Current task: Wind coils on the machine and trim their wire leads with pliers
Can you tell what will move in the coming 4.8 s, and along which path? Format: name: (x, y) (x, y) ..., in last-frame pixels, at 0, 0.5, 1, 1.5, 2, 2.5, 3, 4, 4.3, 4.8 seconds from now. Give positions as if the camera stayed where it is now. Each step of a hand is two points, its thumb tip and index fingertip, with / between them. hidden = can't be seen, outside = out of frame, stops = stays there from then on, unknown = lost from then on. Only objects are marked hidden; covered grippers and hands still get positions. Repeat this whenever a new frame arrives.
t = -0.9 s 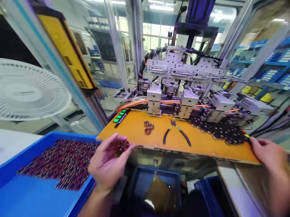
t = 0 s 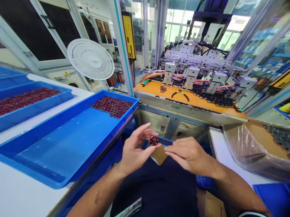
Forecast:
red wire-wound stator coil: (154, 141) (170, 144) (161, 141) (166, 145) (168, 149) (169, 152) (176, 161) (176, 162) (174, 158) (172, 155)
left hand: (159, 145)/(150, 124) (170, 149)/(166, 128) (159, 143)/(152, 125) (166, 150)/(165, 141) (167, 155)/(170, 145) (167, 157)/(170, 148) (174, 166)/(178, 156) (174, 168)/(178, 146) (173, 165)/(176, 148) (171, 163)/(173, 151)
right hand: (168, 153)/(165, 154) (176, 154)/(179, 147) (166, 142)/(165, 148) (173, 146)/(174, 152) (170, 146)/(173, 151) (172, 154)/(175, 159) (173, 156)/(170, 151) (170, 159)/(168, 159) (172, 147)/(174, 153) (178, 148)/(179, 151)

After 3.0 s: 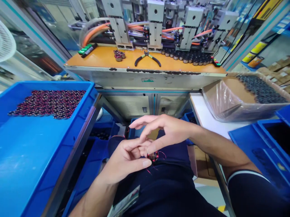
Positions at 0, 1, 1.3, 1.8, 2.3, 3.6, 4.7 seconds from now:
red wire-wound stator coil: (154, 156) (155, 154) (151, 152) (147, 149) (148, 151) (141, 153) (148, 146)
left hand: (153, 163)/(156, 147) (155, 162)/(155, 132) (152, 160)/(153, 136) (149, 159)/(148, 143) (150, 161)/(150, 145) (138, 163)/(147, 144) (148, 152)/(151, 145)
right hand: (148, 151)/(142, 146) (147, 154)/(145, 154) (146, 138)/(151, 144) (153, 139)/(156, 140) (151, 145)/(153, 149) (149, 155)/(147, 150) (155, 145)/(154, 148)

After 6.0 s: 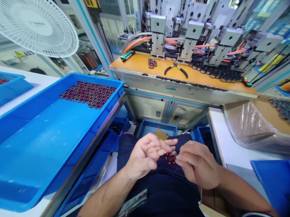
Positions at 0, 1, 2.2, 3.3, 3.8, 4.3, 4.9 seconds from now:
red wire-wound stator coil: (170, 157) (174, 150) (173, 145) (174, 146) (173, 145) (169, 143) (166, 144)
left hand: (157, 162)/(161, 148) (172, 153)/(176, 151) (172, 152)/(166, 142) (173, 158)/(175, 141) (170, 153)/(176, 142) (167, 150)/(174, 144) (162, 152)/(170, 149)
right hand: (179, 156)/(177, 161) (184, 153)/(182, 155) (182, 145)/(183, 150) (178, 150)/(177, 148) (179, 153)/(177, 153) (201, 138)/(198, 138) (176, 153)/(177, 160)

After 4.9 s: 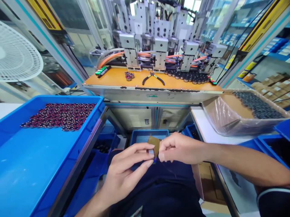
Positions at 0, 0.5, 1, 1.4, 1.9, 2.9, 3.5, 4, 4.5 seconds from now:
red wire-wound stator coil: (151, 153) (122, 137) (123, 142) (130, 143) (132, 143) (137, 148) (137, 150) (139, 153) (138, 154)
pliers with black and yellow-green handles: (153, 77) (152, 76) (160, 86) (169, 160) (168, 177) (159, 165) (164, 163) (160, 167) (158, 168)
left hand: (149, 162)/(155, 157) (122, 144)/(124, 140) (123, 149)/(123, 145) (131, 149)/(132, 146) (133, 150)/(134, 146) (137, 155)/(139, 150) (139, 157)/(123, 152) (139, 162)/(125, 154) (138, 163)/(125, 154)
right hand: (162, 160)/(164, 166) (136, 79)/(150, 71) (165, 96)/(159, 85) (170, 172)/(161, 152) (171, 191)/(160, 161) (165, 182)/(149, 156) (169, 180)/(154, 155) (169, 188)/(150, 160) (166, 189)/(150, 160)

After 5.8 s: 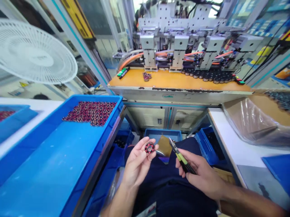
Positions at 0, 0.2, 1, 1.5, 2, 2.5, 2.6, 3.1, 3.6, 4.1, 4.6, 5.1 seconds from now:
red wire-wound stator coil: (150, 148) (155, 146) (76, 148) (84, 125) hidden hidden hidden hidden hidden hidden hidden hidden
pliers with black and yellow-green handles: (180, 157) (180, 155) (173, 74) (172, 75) (171, 76) (172, 76) (171, 75) (172, 75) (174, 79) stops
red wire-wound stator coil: (146, 78) (146, 78) (146, 78) (146, 78) (146, 78) (147, 78) (146, 76) (152, 133) (161, 146) (166, 152) (168, 157) (172, 160)
left hand: (149, 151)/(149, 139) (150, 150)/(148, 139) (84, 148)/(82, 146) (90, 122)/(88, 121) (100, 104)/(88, 93) (152, 78)/(140, 67) (151, 78)/(139, 66) (158, 136)/(146, 113) (167, 153)/(147, 126) (169, 159)/(150, 133) (170, 163)/(165, 143) (175, 167)/(176, 153)
right hand: (186, 176)/(174, 151) (181, 175)/(170, 156) (172, 78)/(174, 73) (171, 78)/(173, 75) (170, 77)/(172, 74) (171, 79)/(173, 76) (171, 79)/(173, 76) (171, 80)/(171, 74) (188, 169)/(180, 171) (174, 154)/(177, 155) (180, 156)/(182, 161) (179, 162)/(182, 159)

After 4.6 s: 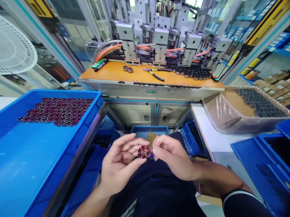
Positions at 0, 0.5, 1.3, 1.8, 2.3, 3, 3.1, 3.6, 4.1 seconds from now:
red wire-wound stator coil: (144, 152) (148, 154) (145, 157) (150, 164) (150, 163) (148, 164) (147, 164) (147, 166) (147, 167)
left hand: (144, 157)/(136, 137) (149, 161)/(151, 147) (146, 162)/(147, 150) (149, 172)/(151, 155) (150, 171)/(151, 158) (150, 176)/(151, 155) (151, 177)/(151, 155) (147, 180)/(153, 160) (147, 179)/(154, 161)
right hand: (152, 149)/(156, 154) (150, 155)/(156, 151) (157, 150)/(163, 153) (144, 152)/(149, 154) (153, 159)/(154, 161) (156, 160)/(157, 166) (155, 161)/(156, 167) (162, 166)/(158, 158) (156, 171)/(155, 168)

